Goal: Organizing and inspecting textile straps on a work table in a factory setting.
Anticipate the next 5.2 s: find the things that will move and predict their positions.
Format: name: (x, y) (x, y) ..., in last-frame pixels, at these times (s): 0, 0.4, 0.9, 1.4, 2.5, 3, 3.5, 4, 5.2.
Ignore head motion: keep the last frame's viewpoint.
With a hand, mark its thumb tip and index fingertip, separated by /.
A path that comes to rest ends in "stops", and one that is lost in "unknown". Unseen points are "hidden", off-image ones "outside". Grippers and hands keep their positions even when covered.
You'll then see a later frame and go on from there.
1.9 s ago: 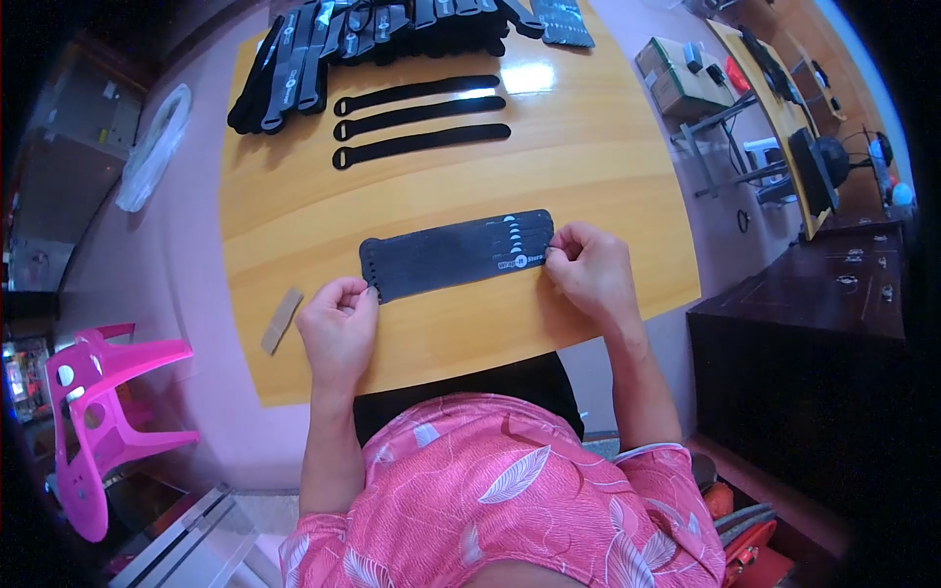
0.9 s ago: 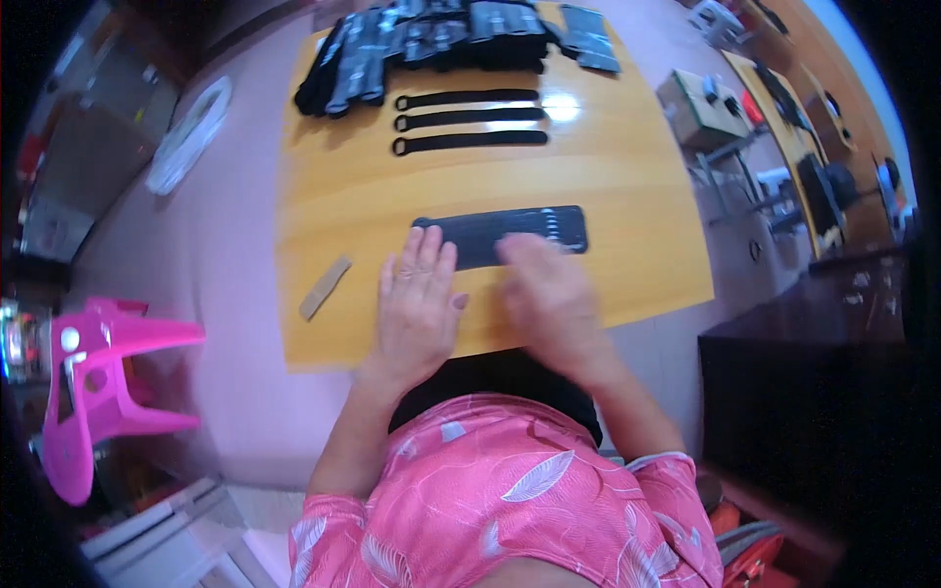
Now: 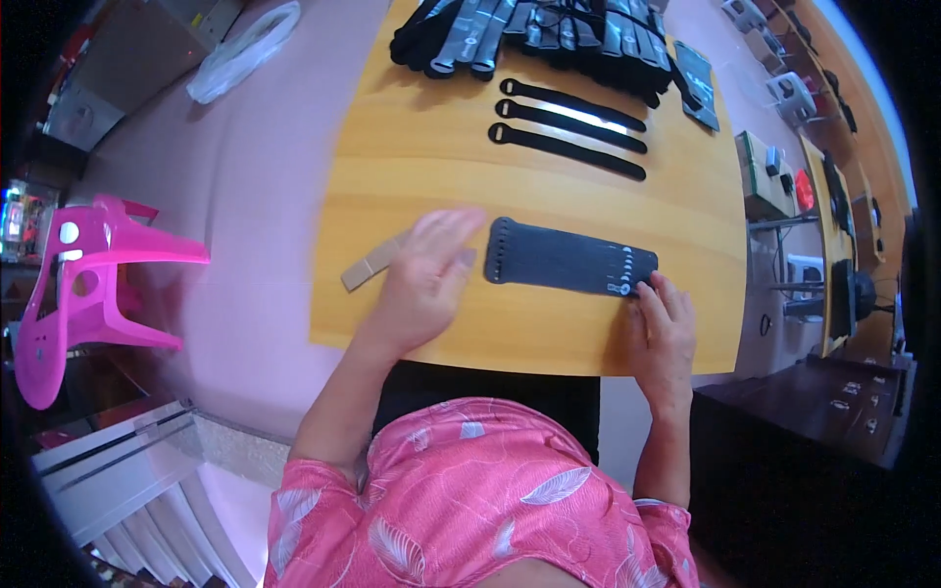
black hook-and-loop strap: (570, 150) (570, 150) (570, 150) (562, 154) (561, 320) (566, 294) stops
left hand: (469, 256)/(472, 210) (488, 274)/(491, 210) (465, 211)/(467, 176) (490, 142)/(480, 136) (473, 318)/(473, 309) (478, 285)/(478, 283) (482, 282)/(478, 281) (470, 282)/(468, 282) (482, 279)/(478, 281)
right hand: (637, 313)/(643, 288) (637, 290)/(644, 267) (654, 269)/(661, 244) (625, 184)/(620, 170) (646, 332)/(643, 319) (654, 301)/(650, 308) stops

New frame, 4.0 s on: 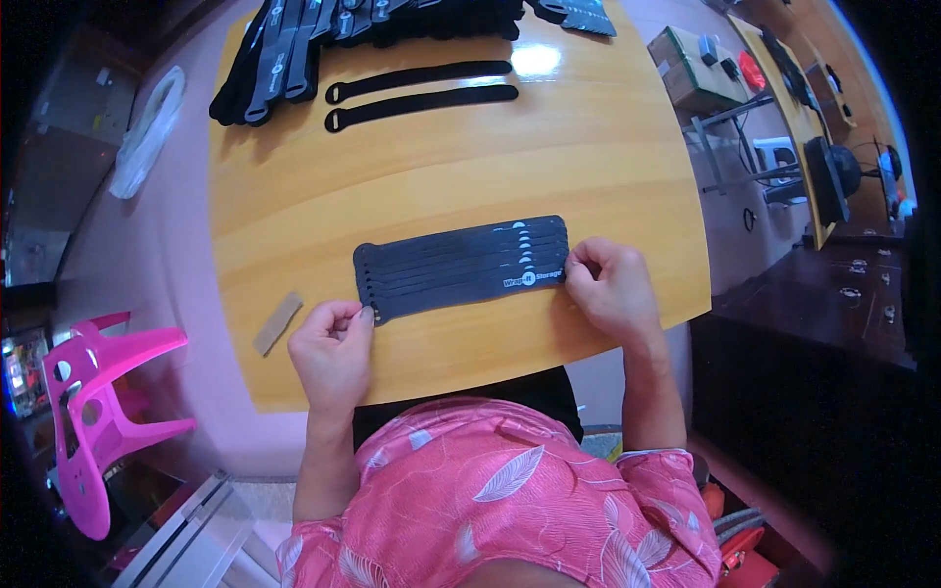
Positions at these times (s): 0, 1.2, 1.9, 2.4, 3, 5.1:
black hook-and-loop strap: (422, 101) (422, 101) (422, 101) (422, 101) (422, 101) (445, 302)
left hand: (366, 314)/(364, 314) (373, 308)/(371, 311) (372, 308)/(371, 311) (363, 308)/(362, 310) (369, 307)/(359, 314) (357, 328)/(334, 290)
right hand: (574, 266)/(573, 270) (581, 261)/(581, 266) (580, 262)/(581, 268) (573, 265)/(571, 267) (575, 263)/(581, 258) (453, 319)/(443, 305)

